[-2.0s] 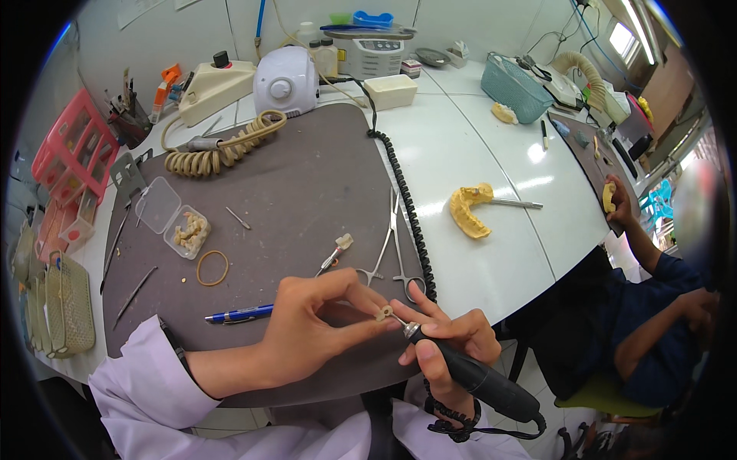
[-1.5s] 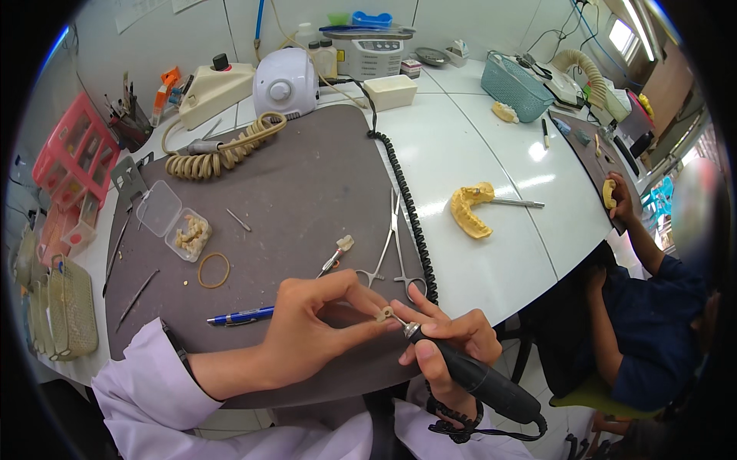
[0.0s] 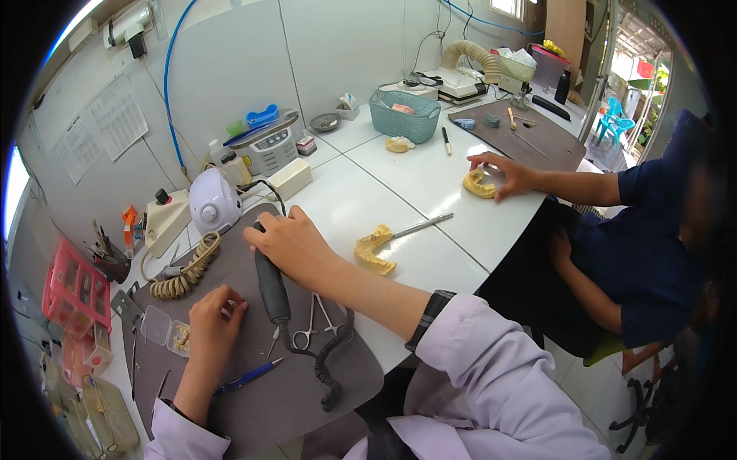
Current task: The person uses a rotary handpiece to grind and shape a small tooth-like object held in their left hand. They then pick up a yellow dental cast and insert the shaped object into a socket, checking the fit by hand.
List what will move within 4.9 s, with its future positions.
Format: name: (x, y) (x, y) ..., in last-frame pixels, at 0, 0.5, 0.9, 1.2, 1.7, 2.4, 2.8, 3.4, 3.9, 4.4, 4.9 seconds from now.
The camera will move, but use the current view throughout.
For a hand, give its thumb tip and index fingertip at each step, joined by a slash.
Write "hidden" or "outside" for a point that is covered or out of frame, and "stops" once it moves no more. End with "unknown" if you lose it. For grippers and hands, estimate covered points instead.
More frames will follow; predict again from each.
black rotary handpiece: (271, 282) (280, 310) (281, 304) stops
yellow dental cast with gray crowns: (478, 184) (478, 184) (478, 184) (474, 183) (474, 191) (463, 190) (312, 357) (315, 372) (319, 374) stops
left hand: (241, 311)/(234, 307) (256, 316)/(243, 309) (299, 355)/(292, 345) (323, 379)/(324, 368) (329, 397)/(336, 387) (333, 401)/(349, 386) (295, 359)/(327, 334) (308, 373)/(331, 349) (302, 368)/(331, 344) (312, 375)/(332, 343) (313, 375)/(333, 345)
right hand: (259, 254)/(262, 247) (278, 276)/(263, 267) (390, 174)/(388, 150) (472, 181)/(478, 172) (464, 194)/(485, 185) (450, 194)/(470, 179) (326, 372)/(310, 322) (331, 373)/(323, 334) (336, 369)/(331, 342) (346, 366)/(340, 353) (344, 367)/(341, 356)

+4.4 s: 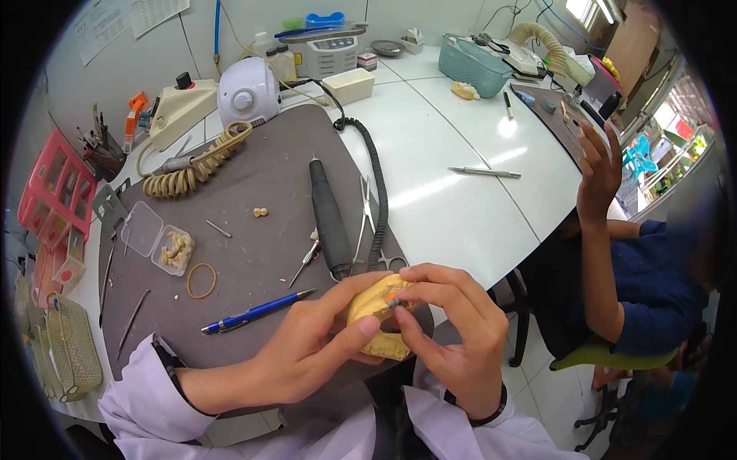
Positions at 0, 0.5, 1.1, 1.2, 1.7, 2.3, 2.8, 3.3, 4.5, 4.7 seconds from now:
yellow dental cast with gray crowns: (380, 310) (379, 314) (372, 319) (371, 321) (376, 333) (375, 335) (366, 327) (363, 328) (370, 329) (371, 328)
left hand: (373, 318)/(390, 278) (375, 319)/(392, 281) (376, 339)/(388, 285) (380, 347)/(387, 289) (375, 357)/(389, 299) (380, 361)/(389, 292) (379, 365)/(379, 274) (381, 359)/(381, 280) (381, 358)/(384, 286) (382, 359)/(388, 286)
right hand: (407, 311)/(410, 293) (405, 312)/(412, 297) (395, 330)/(414, 303) (394, 336)/(414, 312) (391, 349)/(411, 335) (389, 349)/(408, 337) (383, 331)/(389, 311) (381, 324)/(388, 310) (390, 322)/(399, 305) (392, 322)/(403, 303)

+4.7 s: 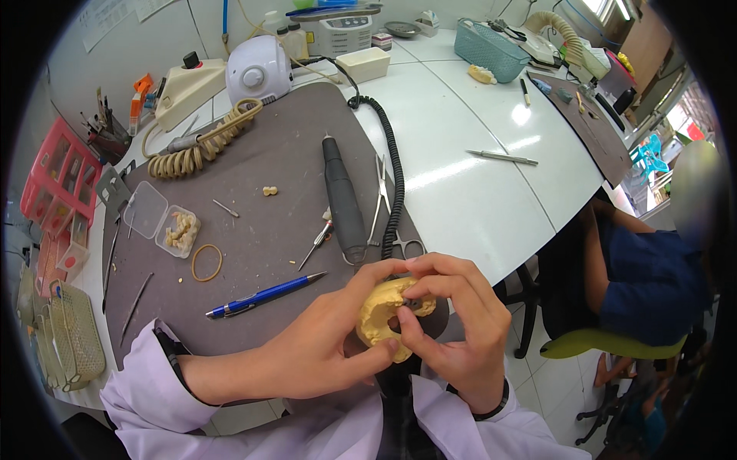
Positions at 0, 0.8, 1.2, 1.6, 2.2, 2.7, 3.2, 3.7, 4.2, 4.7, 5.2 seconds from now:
yellow dental cast with gray crowns: (385, 314) (388, 314) (387, 314) (386, 314) (391, 302) (398, 303) (374, 272) (371, 275) (364, 276) (357, 280) (363, 273)
left hand: (396, 347)/(403, 270) (405, 349)/(412, 275) (407, 353)/(411, 272) (406, 353)/(413, 271) (409, 340)/(412, 267) (408, 353)/(417, 270) (395, 320)/(388, 244) (396, 323)/(387, 228) (394, 319)/(374, 224) (394, 322)/(381, 236) (393, 323)/(382, 225)
right hand: (407, 309)/(421, 289) (414, 305)/(427, 288) (413, 308)/(426, 288) (413, 308)/(426, 288) (421, 302)/(426, 262) (423, 304)/(429, 264) (413, 278)/(417, 239) (422, 269)/(411, 228) (405, 270)/(393, 225) (391, 280)/(390, 230) (417, 264)/(399, 220)

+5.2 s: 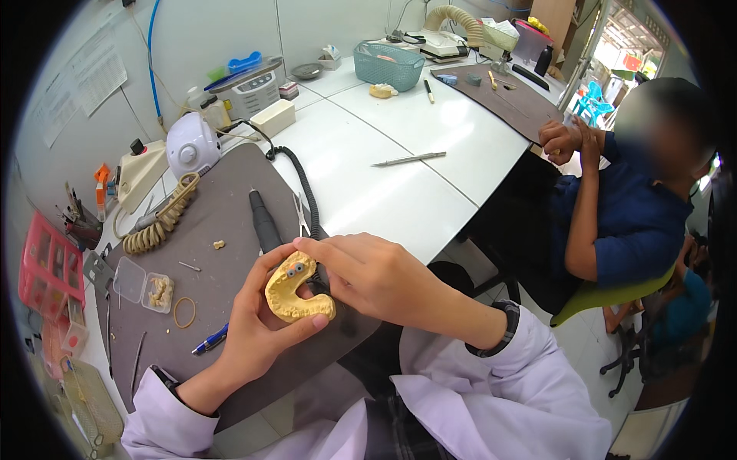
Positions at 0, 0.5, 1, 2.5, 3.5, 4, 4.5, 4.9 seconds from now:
yellow dental cast with gray crowns: (294, 289) (371, 406) (367, 398) (349, 344) (347, 343) (347, 343) (348, 346) (347, 337)
left hand: (327, 322)/(302, 249) (372, 447)/(399, 336) (373, 436)/(396, 328) (376, 380)/(369, 312) (372, 376)/(367, 312) (373, 377)/(366, 311) (373, 378)/(368, 313) (367, 377)/(361, 296)
right hand: (338, 272)/(306, 240) (322, 256)/(306, 233) (285, 263)/(267, 240) (377, 339)/(381, 319) (376, 334)/(377, 311) (376, 336)/(378, 316) (377, 332)/(377, 318) (381, 332)/(375, 290)

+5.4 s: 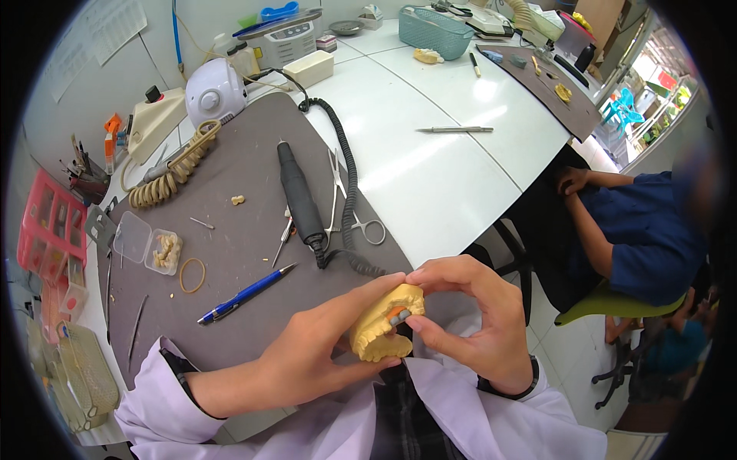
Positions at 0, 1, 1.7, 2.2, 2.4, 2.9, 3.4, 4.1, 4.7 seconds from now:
yellow dental cast with gray crowns: (383, 323) (384, 339) (377, 333) (378, 333) (378, 333) (379, 343) stops
left hand: (394, 366)/(400, 274) (405, 383)/(407, 298) (395, 378)/(395, 299) (395, 378)/(398, 300) (403, 372)/(400, 300) (399, 394)/(404, 304) (397, 391)/(400, 301) (386, 397)/(394, 299) (389, 389)/(392, 295)
right hand: (414, 319)/(421, 276) (419, 331)/(422, 316) (414, 321)/(419, 301) (417, 325)/(424, 307) (415, 323)/(421, 304) (420, 335)/(428, 317) (413, 346)/(426, 320) (419, 348)/(427, 330) (421, 341)/(424, 330)

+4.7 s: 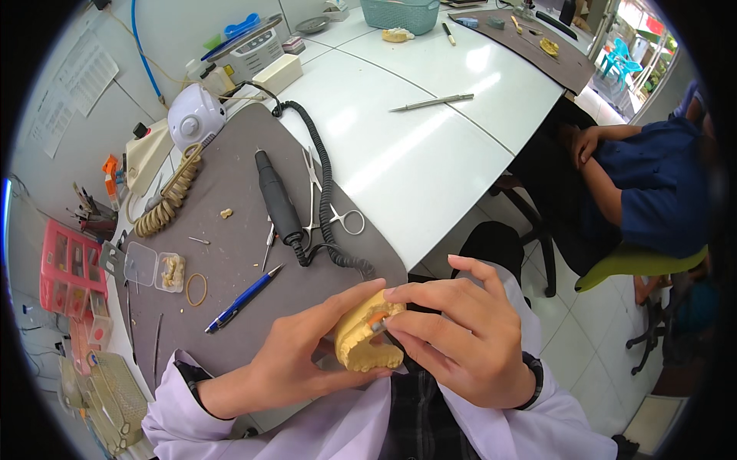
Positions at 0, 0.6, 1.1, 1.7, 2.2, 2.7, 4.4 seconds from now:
yellow dental cast with gray crowns: (366, 332) (362, 336) (365, 336) (366, 328) (369, 328) (388, 321) (305, 253)
left hand: (385, 381)/(376, 284) (386, 373)/(385, 290) (385, 376)/(387, 295) (386, 379)/(382, 281) (379, 361)/(381, 276) (388, 357)/(394, 275) (429, 371)/(498, 403)
right hand: (407, 330)/(404, 318) (398, 318)/(395, 306) (389, 316)/(393, 299) (390, 318)/(397, 277) (393, 331)/(399, 284) (404, 328)/(421, 289) (327, 241)/(337, 205)

